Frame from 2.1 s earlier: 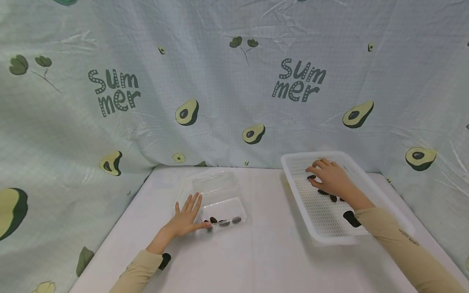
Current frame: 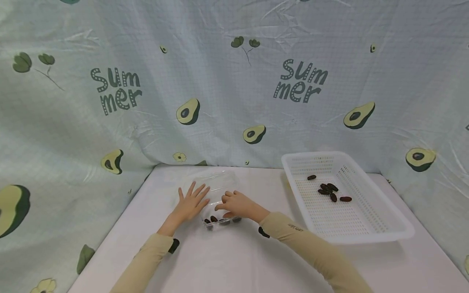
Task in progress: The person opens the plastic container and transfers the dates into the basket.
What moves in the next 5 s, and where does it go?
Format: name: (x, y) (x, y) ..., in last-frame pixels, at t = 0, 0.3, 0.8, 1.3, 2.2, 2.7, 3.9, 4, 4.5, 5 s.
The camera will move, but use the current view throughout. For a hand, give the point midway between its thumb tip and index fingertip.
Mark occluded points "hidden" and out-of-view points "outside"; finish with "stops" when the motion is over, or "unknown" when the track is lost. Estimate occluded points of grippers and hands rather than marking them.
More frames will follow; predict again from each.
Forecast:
dark brown date: (213, 219) (213, 219) (214, 219) (220, 213) (224, 209) (235, 205) (315, 176) (318, 176) stops
right hand: (217, 214) (213, 217) (211, 220) (216, 217) (220, 212) (234, 206) (310, 179) (313, 177) stops

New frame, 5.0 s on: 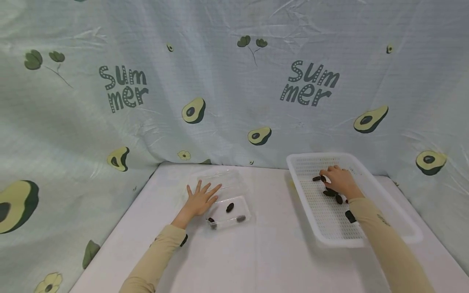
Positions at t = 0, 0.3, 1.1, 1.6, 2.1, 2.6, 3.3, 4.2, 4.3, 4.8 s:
dark brown date: (323, 178) (322, 179) (302, 181) stops
right hand: (320, 180) (320, 180) (321, 180) (314, 176) (296, 182) (269, 194) (232, 206) (224, 213) stops

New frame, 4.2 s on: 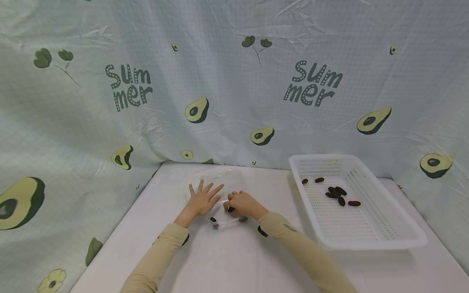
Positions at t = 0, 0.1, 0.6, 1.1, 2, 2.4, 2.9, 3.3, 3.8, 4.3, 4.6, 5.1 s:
dark brown date: (231, 209) (231, 209) (231, 207) (231, 206) (284, 184) (309, 169) (324, 167) (328, 168) (327, 177) (316, 193) stops
right hand: (226, 212) (225, 212) (226, 211) (228, 208) (277, 190) (302, 177) (318, 168) (321, 170) (321, 179) (322, 181) (322, 181) (313, 181)

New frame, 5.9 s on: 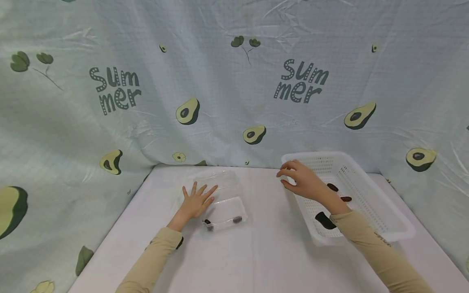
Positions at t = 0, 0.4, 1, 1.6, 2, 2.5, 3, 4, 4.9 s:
dark brown date: (237, 219) (237, 219) (237, 219) (237, 219) (237, 213) (233, 214) (233, 213) (236, 204) (290, 187)
right hand: (276, 180) (253, 191) (232, 206) (233, 216) (234, 218) (230, 214) (230, 215) (233, 203) (287, 188)

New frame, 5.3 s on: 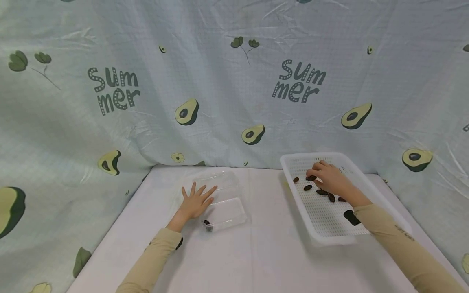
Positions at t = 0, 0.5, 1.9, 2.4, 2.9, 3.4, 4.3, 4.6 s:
dark brown date: (311, 177) (318, 170) (307, 182) stops
right hand: (307, 180) (314, 172) (315, 176) (311, 177) (297, 179) (278, 185) (235, 209) (226, 210)

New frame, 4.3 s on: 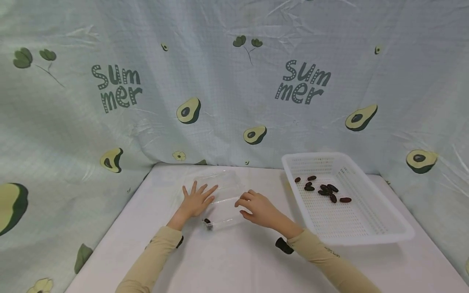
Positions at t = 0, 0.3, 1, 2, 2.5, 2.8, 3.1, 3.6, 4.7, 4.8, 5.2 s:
dark brown date: (208, 223) (208, 223) (208, 223) (218, 220) (220, 219) (219, 218) (220, 211) (239, 200) (313, 169) (318, 166) (321, 161)
right hand: (235, 209) (226, 210) (211, 221) (212, 223) (217, 221) (214, 218) (215, 211) (233, 200) (304, 177) (309, 175) (314, 168)

